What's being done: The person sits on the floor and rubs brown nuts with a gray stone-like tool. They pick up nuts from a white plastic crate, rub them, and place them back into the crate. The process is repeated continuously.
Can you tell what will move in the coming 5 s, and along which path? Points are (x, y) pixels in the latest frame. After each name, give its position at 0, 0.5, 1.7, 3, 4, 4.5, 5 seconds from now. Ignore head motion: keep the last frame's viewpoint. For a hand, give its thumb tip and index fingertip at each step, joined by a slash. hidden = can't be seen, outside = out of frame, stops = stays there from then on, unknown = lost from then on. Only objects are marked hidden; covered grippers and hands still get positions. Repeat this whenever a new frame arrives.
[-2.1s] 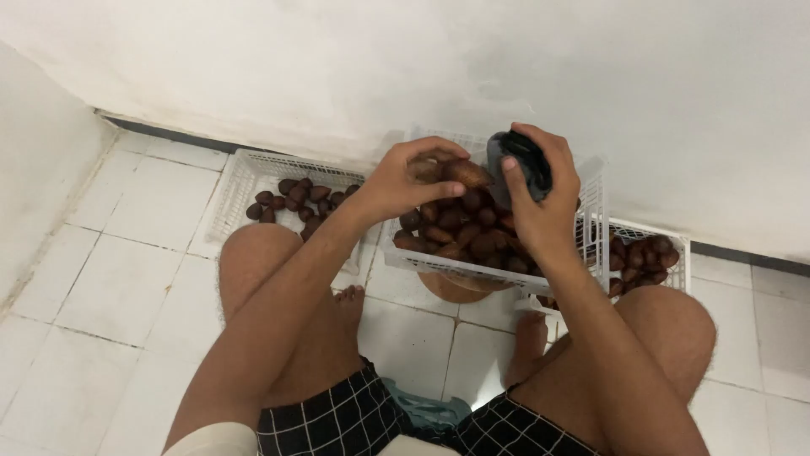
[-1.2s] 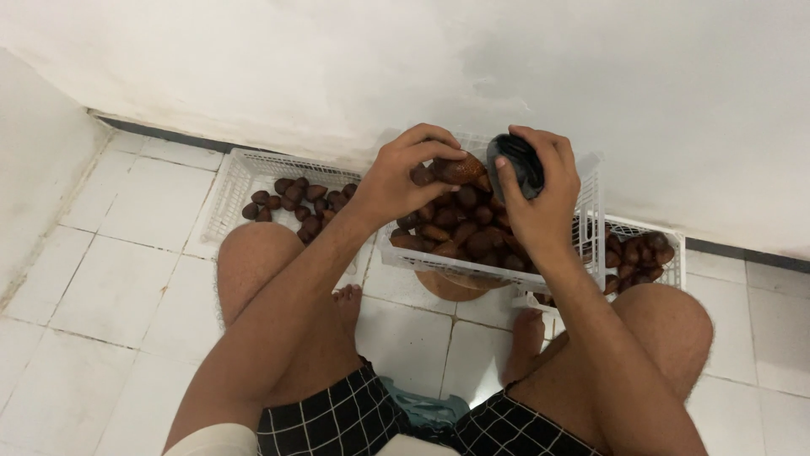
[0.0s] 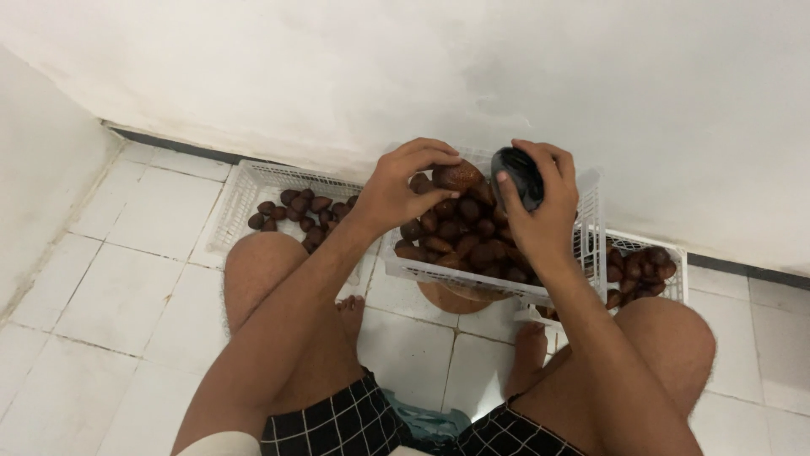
dark gray scrubbing brush: (518, 179) (514, 180) (495, 191) (508, 208) (525, 244) (531, 254) (542, 183)
brown teardrop-shaped salak fruit: (457, 176) (457, 174) (450, 197) hidden hidden hidden hidden
brown teardrop-shaped salak fruit: hidden hidden hidden hidden (448, 174) (450, 175) (485, 169)
left hand: (457, 191)/(462, 159) (456, 190)/(459, 154) (447, 216)/(455, 183) (318, 233)/(311, 231) (425, 209)/(434, 183) (427, 206)/(441, 178) (493, 196)/(501, 156)
right hand: (504, 170)/(514, 140) (499, 178)/(511, 148) (483, 186)/(485, 159) (497, 207)/(493, 183) (521, 253)/(519, 211) (527, 263)/(521, 221) (535, 183)/(548, 149)

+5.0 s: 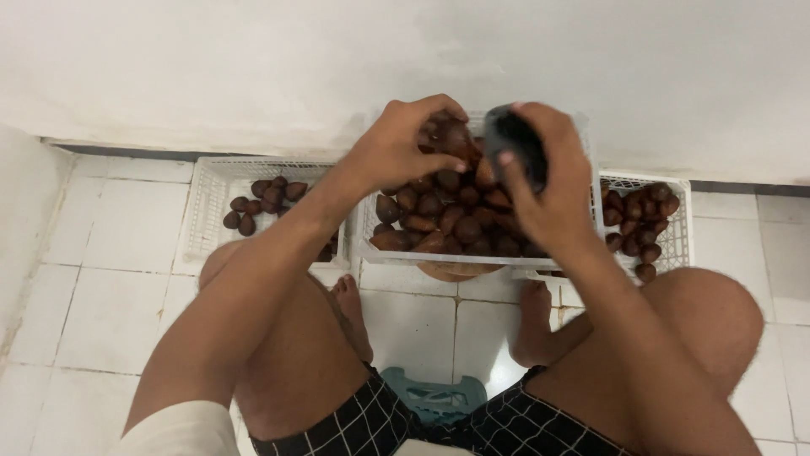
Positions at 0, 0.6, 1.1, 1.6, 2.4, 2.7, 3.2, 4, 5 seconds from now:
dark gray scrubbing brush: (515, 148) (520, 145) (520, 155) (522, 146) (532, 140) (527, 143) (506, 160) (520, 157) (539, 140)
brown teardrop-shaped salak fruit: (451, 137) (473, 135) (469, 150) (468, 140) (468, 150) (466, 146) (465, 145) (473, 150) (477, 155)
left hand: (464, 168)/(466, 119) (483, 170)/(483, 111) (479, 177)/(486, 122) (483, 172)/(481, 119) (478, 182)/(482, 140) (475, 172)/(474, 124) (476, 172)/(498, 105) (480, 177)/(489, 125) (484, 176)/(483, 139)
right hand: (507, 151)/(517, 105) (512, 137)/(518, 97) (510, 148)/(519, 104) (510, 138)/(517, 95) (529, 133)/(527, 91) (523, 133)/(523, 96) (491, 158)/(496, 113) (510, 146)/(505, 112) (534, 127)/(533, 92)

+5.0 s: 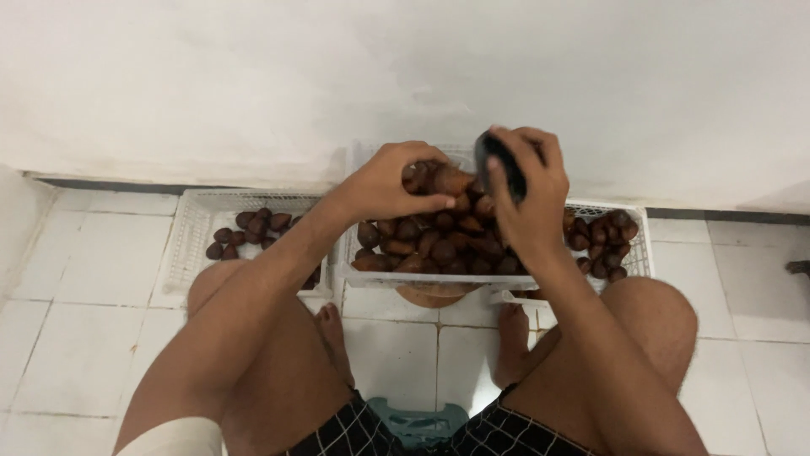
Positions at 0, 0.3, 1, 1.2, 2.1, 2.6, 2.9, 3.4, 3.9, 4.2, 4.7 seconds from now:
dark gray scrubbing brush: (500, 167) (500, 169) (486, 177) (491, 176) (484, 177) (496, 174) (502, 170) (474, 184) (480, 177) (472, 179) (477, 173)
brown teardrop-shaped salak fruit: (448, 181) (445, 173) (442, 171) (443, 177) (451, 168) (449, 161) (445, 163) (437, 167) (432, 170) (431, 175) (426, 174)
left hand: (454, 199)/(453, 167) (446, 198)/(445, 153) (441, 188)/(457, 153) (440, 193)/(458, 158) (457, 188)/(459, 155) (454, 190)/(452, 141) (446, 183)/(456, 144) (448, 195)/(460, 150) (443, 193)/(441, 154) (444, 196)/(444, 159) (436, 194)/(436, 158)
right hand: (495, 157)/(492, 127) (494, 157)/(493, 128) (482, 167)/(481, 133) (490, 157)/(485, 136) (483, 167)/(486, 138) (490, 167)/(492, 134) (494, 157)/(491, 128) (468, 179)/(460, 153) (484, 159)/(475, 140) (473, 164)/(466, 147) (476, 159)/(470, 133)

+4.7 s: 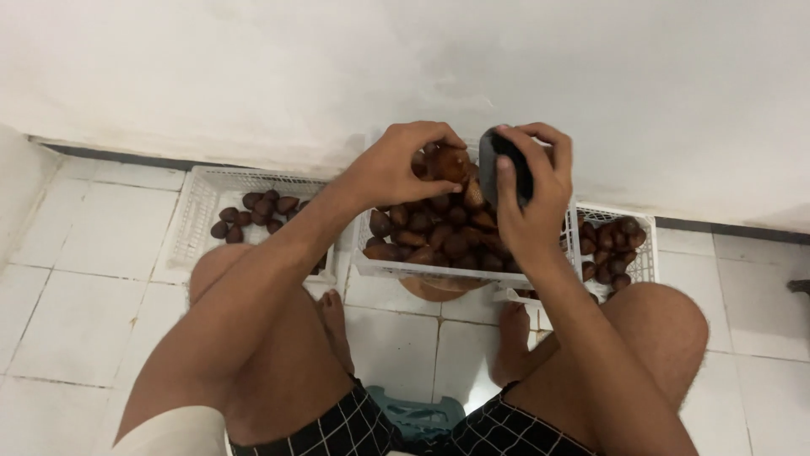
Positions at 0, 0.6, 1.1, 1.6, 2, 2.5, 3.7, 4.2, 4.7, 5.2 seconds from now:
dark gray scrubbing brush: (505, 167) (505, 171) (499, 172) (492, 176) (504, 167) (516, 168) (467, 188) (441, 198) (446, 221) (451, 227)
brown teardrop-shaped salak fruit: (451, 165) (455, 169) (451, 166) (458, 165) (459, 165) (468, 157) (424, 181) (296, 197) hidden hidden
left hand: (459, 186)/(462, 150) (457, 194)/(453, 153) (453, 192)/(455, 151) (467, 199)/(473, 146) (461, 190)/(471, 146) (469, 178)/(475, 135) (430, 208)/(439, 160) (305, 207)/(305, 191) (263, 266)/(260, 268) (274, 269)/(271, 259)
right hand: (507, 153)/(501, 126) (506, 156)/(502, 137) (495, 162)/(493, 132) (482, 168)/(475, 141) (497, 152)/(497, 130) (515, 158)/(517, 126) (455, 185)/(458, 152) (429, 191)/(423, 173) (436, 218)/(430, 199) (442, 224)/(435, 204)

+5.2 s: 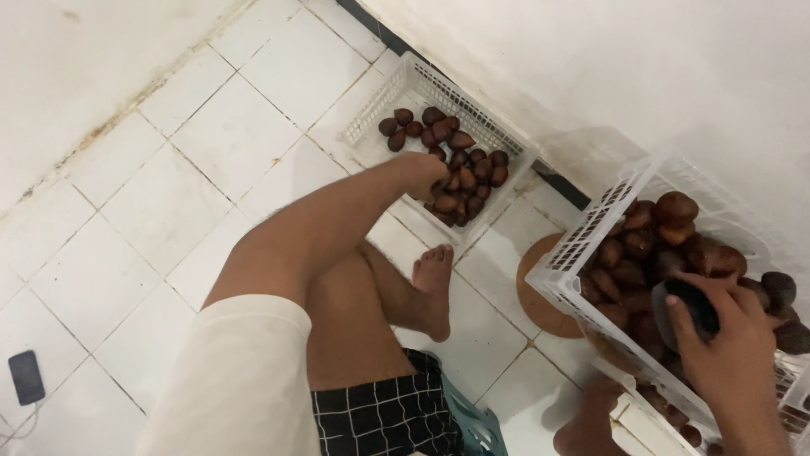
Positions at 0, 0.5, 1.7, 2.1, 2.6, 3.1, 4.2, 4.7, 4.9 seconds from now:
left hand: (428, 202)/(429, 189) (434, 201)/(424, 186) (421, 195)/(424, 180) (420, 188)/(427, 180) (422, 190)/(434, 182) (420, 188)/(431, 182) (426, 195)/(430, 188) stops

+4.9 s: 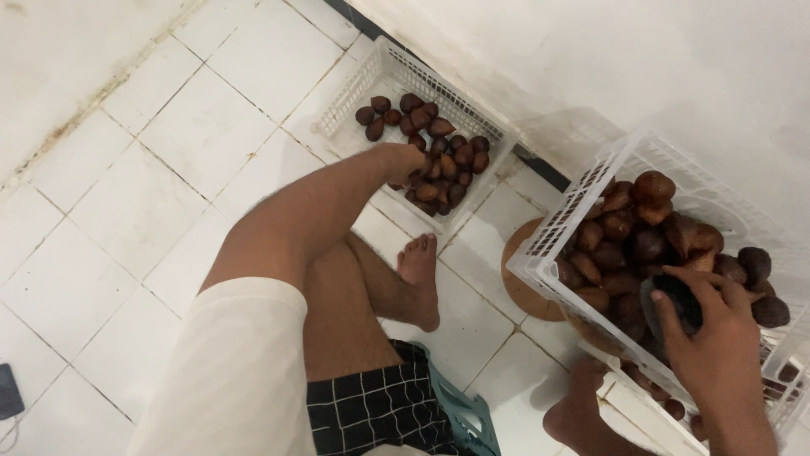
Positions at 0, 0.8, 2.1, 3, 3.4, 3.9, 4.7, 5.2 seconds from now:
dark gray scrubbing brush: (671, 307) (675, 307) (757, 287) (745, 282) (741, 283) (742, 282) (739, 281) (768, 263)
left hand: (407, 185)/(414, 175) (411, 180)/(412, 172) (638, 189)/(664, 183) (610, 176)/(643, 169) (611, 177)/(633, 173) (613, 179)/(635, 174) (609, 181)/(632, 175) (626, 191)/(647, 175)
right hand: (660, 297)/(668, 268) (665, 300)/(674, 269) (751, 281)/(746, 246) (741, 278)/(733, 243) (737, 279)/(727, 242) (736, 277)/(728, 240) (734, 278)/(726, 242) (773, 270)/(767, 234)

